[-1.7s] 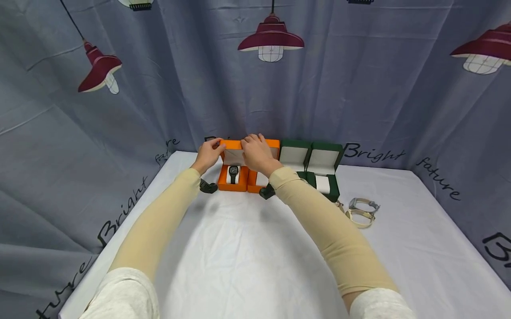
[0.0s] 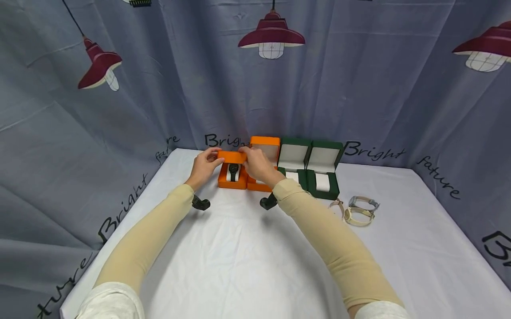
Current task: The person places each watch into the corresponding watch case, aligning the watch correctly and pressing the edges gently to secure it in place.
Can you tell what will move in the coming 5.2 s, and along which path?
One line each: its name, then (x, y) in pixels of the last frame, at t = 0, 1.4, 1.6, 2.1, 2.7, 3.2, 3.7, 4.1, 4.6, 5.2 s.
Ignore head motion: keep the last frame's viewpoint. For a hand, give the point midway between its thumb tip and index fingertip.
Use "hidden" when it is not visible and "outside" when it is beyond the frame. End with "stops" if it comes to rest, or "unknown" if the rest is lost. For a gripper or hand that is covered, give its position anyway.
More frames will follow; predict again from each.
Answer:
orange watch box: (232, 169) (233, 172) (233, 171) (234, 172) (232, 169) (222, 166) (212, 165) stops
left hand: (229, 154) (229, 172) (234, 170) (243, 168) (237, 165) (227, 164) (218, 163) (215, 162) (215, 161) (223, 157)
right hand: (247, 157) (246, 176) (247, 175) (254, 174) (268, 175) (284, 178) (296, 181) (299, 183) (306, 186) (310, 186)

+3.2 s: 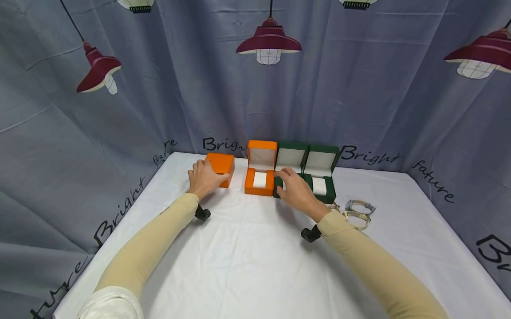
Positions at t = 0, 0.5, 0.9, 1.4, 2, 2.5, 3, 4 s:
orange watch box: (220, 169) (210, 168) (209, 168) (210, 168) (211, 168) (206, 167) stops
left hand: (225, 168) (215, 167) (213, 166) (213, 164) (220, 160) (240, 167) (253, 174) (260, 176)
right hand: (282, 181) (293, 185) (296, 187) (303, 189) (307, 189) (301, 189) (287, 186) (274, 184)

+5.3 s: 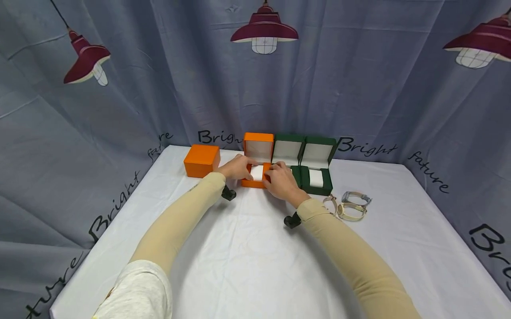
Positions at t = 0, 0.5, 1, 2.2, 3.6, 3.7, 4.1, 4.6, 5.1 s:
white watch cushion: (257, 173) (257, 172) (256, 169) (255, 165) (265, 174) (266, 176) (269, 178) (272, 182) (277, 184)
left hand: (263, 172) (264, 172) (263, 170) (261, 164) (269, 173) (270, 175) (273, 178) (275, 181) (280, 185)
right hand: (270, 178) (271, 178) (270, 178) (272, 178) (288, 184) (291, 186) (302, 189) (324, 199) (331, 207)

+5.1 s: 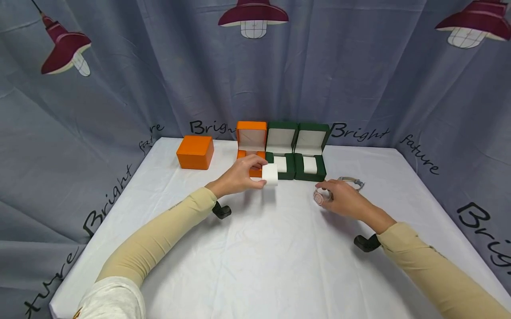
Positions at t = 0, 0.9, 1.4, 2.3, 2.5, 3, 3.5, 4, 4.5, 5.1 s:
white watch cushion: (270, 174) (276, 180) (277, 180) (286, 181) (287, 181) (288, 182) (289, 180) (288, 179) (287, 177) (287, 174)
pink wristwatch: (322, 196) (316, 196) (312, 191) (306, 176) (303, 175) (298, 173) (298, 174) (297, 174) (295, 173) (294, 170)
left hand: (273, 174) (279, 179) (280, 180) (290, 180) (292, 181) (292, 181) (292, 181) (291, 181) (290, 179) (291, 176)
right hand: (324, 194) (320, 194) (317, 189) (311, 173) (308, 170) (304, 169) stops

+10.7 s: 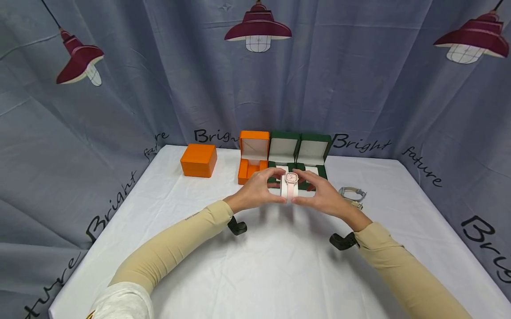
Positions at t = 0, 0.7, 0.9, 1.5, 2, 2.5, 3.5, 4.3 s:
white watch cushion: (289, 186) (290, 189) (290, 189) (290, 191) (290, 191) (288, 189) (277, 182) (264, 172)
pink wristwatch: (291, 182) (293, 187) (292, 187) (292, 188) (291, 188) (290, 187) (279, 181) (265, 169)
left hand: (294, 187) (295, 191) (295, 191) (294, 192) (294, 191) (293, 190) (282, 183) (270, 171)
right hand: (298, 184) (294, 189) (294, 189) (294, 190) (294, 189) (292, 187) (285, 183) (272, 170)

